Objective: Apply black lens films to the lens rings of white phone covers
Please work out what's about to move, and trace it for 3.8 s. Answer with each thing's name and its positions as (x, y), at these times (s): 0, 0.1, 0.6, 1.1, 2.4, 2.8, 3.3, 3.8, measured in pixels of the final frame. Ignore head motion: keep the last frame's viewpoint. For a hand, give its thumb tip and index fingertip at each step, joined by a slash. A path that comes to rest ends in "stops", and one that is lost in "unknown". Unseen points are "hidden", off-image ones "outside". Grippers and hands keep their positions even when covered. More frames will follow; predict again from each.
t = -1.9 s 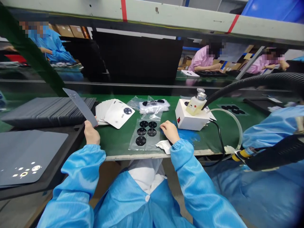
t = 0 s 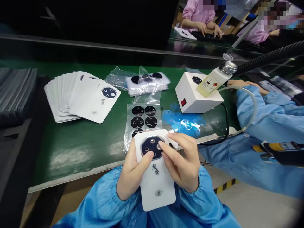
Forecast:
white phone cover: (155, 170) (156, 170) (155, 167) (155, 167) (157, 160) (157, 161) (156, 169) (158, 180)
blue protective film: (152, 148) (153, 148) (158, 150) (158, 155) (159, 156) (159, 157) (157, 152) (162, 157)
left hand: (154, 149)/(150, 132) (157, 153)/(149, 130) (158, 155)/(158, 133) (158, 161)/(160, 134) (157, 164)/(162, 137) (156, 164)/(162, 137) (158, 162)/(151, 129) (163, 168)/(162, 137)
right hand: (165, 151)/(158, 143) (165, 151)/(158, 141) (166, 144)/(164, 142) (166, 144)/(166, 146) (166, 147)/(167, 149) (166, 148)/(167, 152) (163, 150)/(163, 155) (171, 157)/(172, 162)

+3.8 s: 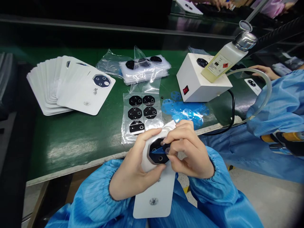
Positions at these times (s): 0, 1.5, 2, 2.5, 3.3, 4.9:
white phone cover: (156, 175) (163, 186) (225, 193) (261, 177) (128, 171) hidden
blue protective film: (160, 151) (194, 112) hidden hidden hidden hidden
white wiping cloth: (169, 126) (169, 126) (169, 126) (169, 126) (165, 130) (166, 149)
left hand: (162, 161)/(160, 129) (167, 168)/(169, 137) (237, 172)/(232, 142) (278, 155)/(265, 135) (136, 148)/(118, 122) unknown
right hand: (170, 150)/(171, 156) (192, 108)/(192, 105) (198, 131)/(198, 126) (211, 124)/(212, 122) (162, 132)/(161, 129) (156, 144)/(154, 146)

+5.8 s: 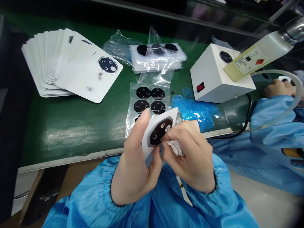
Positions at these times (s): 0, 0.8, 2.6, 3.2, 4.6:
white phone cover: (157, 142) (162, 168) hidden (168, 174) (164, 178)
white wiping cloth: (175, 148) (193, 164) (181, 157) (213, 188) (205, 182)
left hand: (158, 147)/(144, 115) (160, 155)/(141, 99) unknown
right hand: (165, 139)/(163, 144) (175, 154)/(177, 160) (171, 145)/(166, 148) (191, 172)/(201, 186) (192, 171)/(192, 182)

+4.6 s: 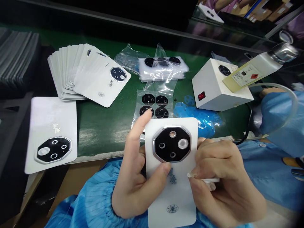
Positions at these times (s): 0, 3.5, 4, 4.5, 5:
white phone cover: (171, 173) hidden (166, 185) (165, 174) (165, 171)
black lens film: hidden hidden (266, 117) (177, 141) (197, 147)

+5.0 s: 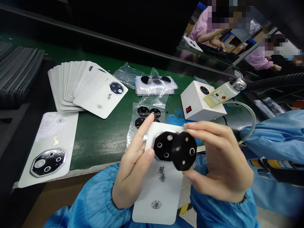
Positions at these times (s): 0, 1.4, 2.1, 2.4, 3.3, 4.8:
white phone cover: (161, 174) hidden (162, 170) (163, 172) (165, 175) (181, 176)
black lens film: (183, 151) (169, 147) (168, 147) (167, 149) (169, 149) (184, 147)
right hand: (181, 165)/(188, 133) (172, 156)/(175, 134) (172, 157)/(175, 135) (170, 160)/(174, 138) (175, 159)/(174, 136) (191, 160)/(190, 133)

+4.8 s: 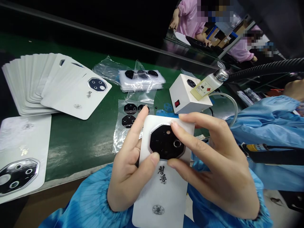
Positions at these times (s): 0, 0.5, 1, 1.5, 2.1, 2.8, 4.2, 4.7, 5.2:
white phone cover: hidden hidden (162, 163) (159, 160) (156, 162) (154, 162) (145, 185) (149, 53) (142, 43)
black lens film: hidden (165, 141) (166, 139) (160, 138) (156, 134) (154, 136) (141, 158) (166, 46) (142, 49)
left hand: (160, 146)/(145, 109) (160, 145)/(144, 107) (159, 143)/(141, 108) (163, 146)/(148, 115) (157, 140)/(146, 113) (161, 143)/(148, 112) (142, 139)/(140, 152) (70, 170)/(51, 144) (39, 202)/(46, 183)
right hand: (175, 155)/(172, 127) (175, 153)/(172, 125) (181, 132)/(180, 129) (168, 130)/(176, 140) (164, 138)/(161, 138) (163, 140)/(164, 143) (150, 145)/(159, 154) (171, 47)/(171, 59) (133, 113)/(131, 111)

